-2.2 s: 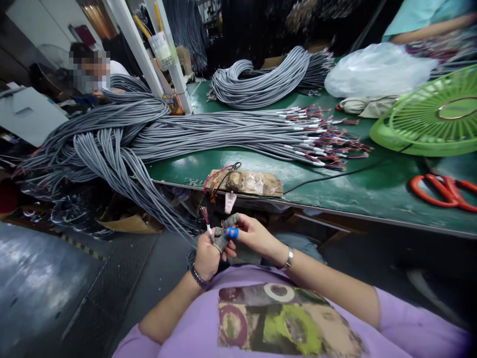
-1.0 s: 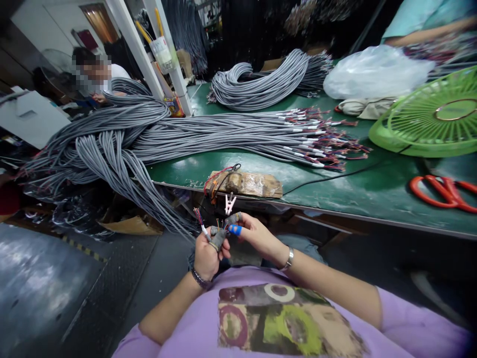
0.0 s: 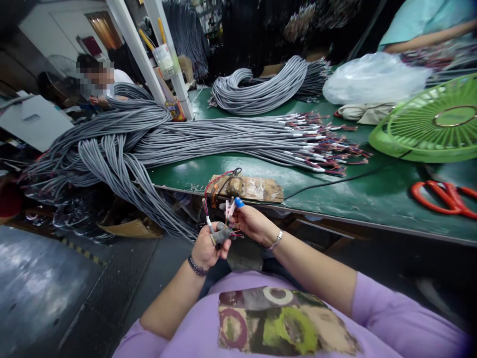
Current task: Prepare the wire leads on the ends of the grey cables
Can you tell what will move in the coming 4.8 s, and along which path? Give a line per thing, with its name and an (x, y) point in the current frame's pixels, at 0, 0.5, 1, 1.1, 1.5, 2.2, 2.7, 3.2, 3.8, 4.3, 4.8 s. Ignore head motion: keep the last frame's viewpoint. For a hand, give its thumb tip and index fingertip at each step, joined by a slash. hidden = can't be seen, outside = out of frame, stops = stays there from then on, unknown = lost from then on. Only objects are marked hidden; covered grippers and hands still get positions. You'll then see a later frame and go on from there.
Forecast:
grey cables with coloured wire leads: (213, 230) (215, 226) (216, 228) (216, 231) (213, 230) (217, 230) (214, 235) (212, 229) (212, 234) (219, 238) (211, 236)
left hand: (229, 230)/(224, 235) (230, 227)/(227, 233) (234, 229)/(228, 236) (236, 232)/(230, 240) (230, 227)/(227, 236) (234, 226)/(231, 236) (231, 231)/(229, 240) (228, 225)/(225, 232) (228, 231)/(226, 238) (235, 237)/(231, 245) (226, 232)/(226, 239)
right hand: (235, 198)/(227, 210) (233, 195)/(228, 208) (240, 194)/(225, 208) (238, 196)/(226, 208) (233, 200)/(227, 208) (233, 195)/(227, 207) (232, 201)/(227, 208) (232, 198)/(228, 207) (237, 207)/(229, 218) (227, 233)/(232, 234) (233, 219)/(235, 228)

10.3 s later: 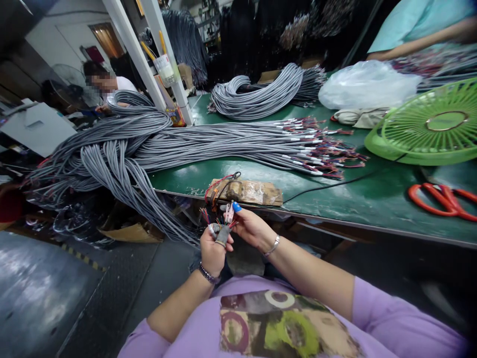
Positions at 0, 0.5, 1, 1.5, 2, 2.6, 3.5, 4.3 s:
grey cables with coloured wire leads: (214, 232) (216, 239) (216, 237) (221, 244) (206, 239) (210, 236) (214, 233) (213, 232)
left hand: (227, 227)/(226, 233) (228, 235)/(227, 241) (230, 235)/(229, 242) (239, 244)/(235, 251) (218, 231)/(219, 237) (223, 230)/(224, 236) (229, 231)/(229, 237) (227, 227)/(228, 232)
right hand: (231, 203)/(227, 211) (231, 217)/(230, 227) (236, 231)/(236, 233) (228, 238)/(233, 239) (226, 234)/(231, 235) (234, 206)/(230, 218) (237, 199)/(228, 214) (234, 203)/(228, 212)

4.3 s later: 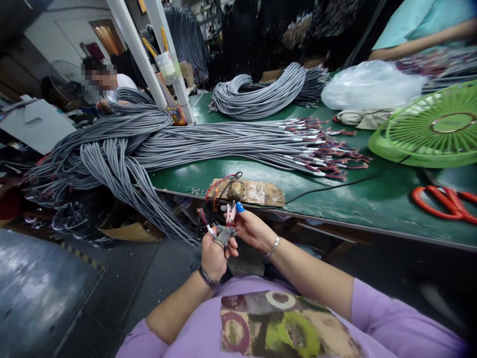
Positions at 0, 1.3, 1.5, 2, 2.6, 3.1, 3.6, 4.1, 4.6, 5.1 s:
left hand: (229, 227)/(229, 232) (236, 238)/(233, 245) (231, 235)/(230, 243) (228, 229)/(227, 236) (230, 231)/(229, 238) (227, 229)/(227, 234) (229, 229)/(229, 235) (227, 233)/(226, 238) (225, 229)/(225, 234) (228, 228)/(227, 233)
right hand: (236, 203)/(229, 213) (229, 234)/(233, 236) (228, 232)/(231, 233) (235, 201)/(231, 214) (239, 199)/(228, 213) (238, 204)/(230, 214) (234, 200)/(230, 209) (237, 201)/(227, 209) (236, 201)/(227, 212) (233, 200)/(229, 208)

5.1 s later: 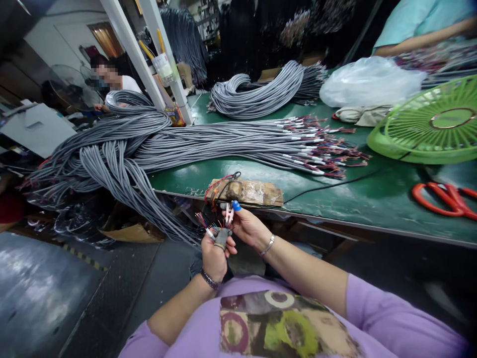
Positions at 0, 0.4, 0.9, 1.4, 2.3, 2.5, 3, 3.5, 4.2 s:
left hand: (226, 228)/(226, 234) (225, 231)/(226, 236) (234, 240)/(232, 248) (226, 236)/(228, 243) (230, 227)/(231, 234) (227, 232)/(228, 238) (226, 234)/(224, 237) (226, 237)/(223, 231) (230, 235)/(228, 231)
right hand: (232, 200)/(228, 208) (236, 200)/(228, 211) (228, 234)/(232, 235) (231, 229)/(235, 233) (232, 201)/(227, 212) (239, 203)/(231, 217) (230, 232)/(234, 233) (235, 200)/(228, 213) (237, 199)/(226, 210)

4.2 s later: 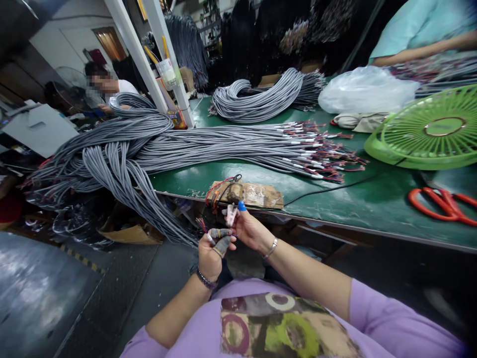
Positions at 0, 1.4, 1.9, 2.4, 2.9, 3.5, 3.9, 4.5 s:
grey cables with coloured wire leads: (212, 239) (230, 252) (229, 250) (217, 242) (227, 247) (225, 246) (221, 243) (220, 243)
left hand: (231, 237)/(229, 233) (249, 258)/(241, 257) (240, 247)/(238, 254) (226, 238)/(224, 241) (238, 246)/(233, 249) (235, 244)/(233, 248) (228, 240)/(227, 243) (227, 243)/(226, 247)
right hand: (238, 201)/(227, 212) (237, 249)/(242, 248) (236, 240)/(242, 243) (241, 236)/(247, 240) (231, 242)/(238, 243) (233, 240)/(238, 242) (231, 240)/(238, 244) (231, 234)/(234, 238)

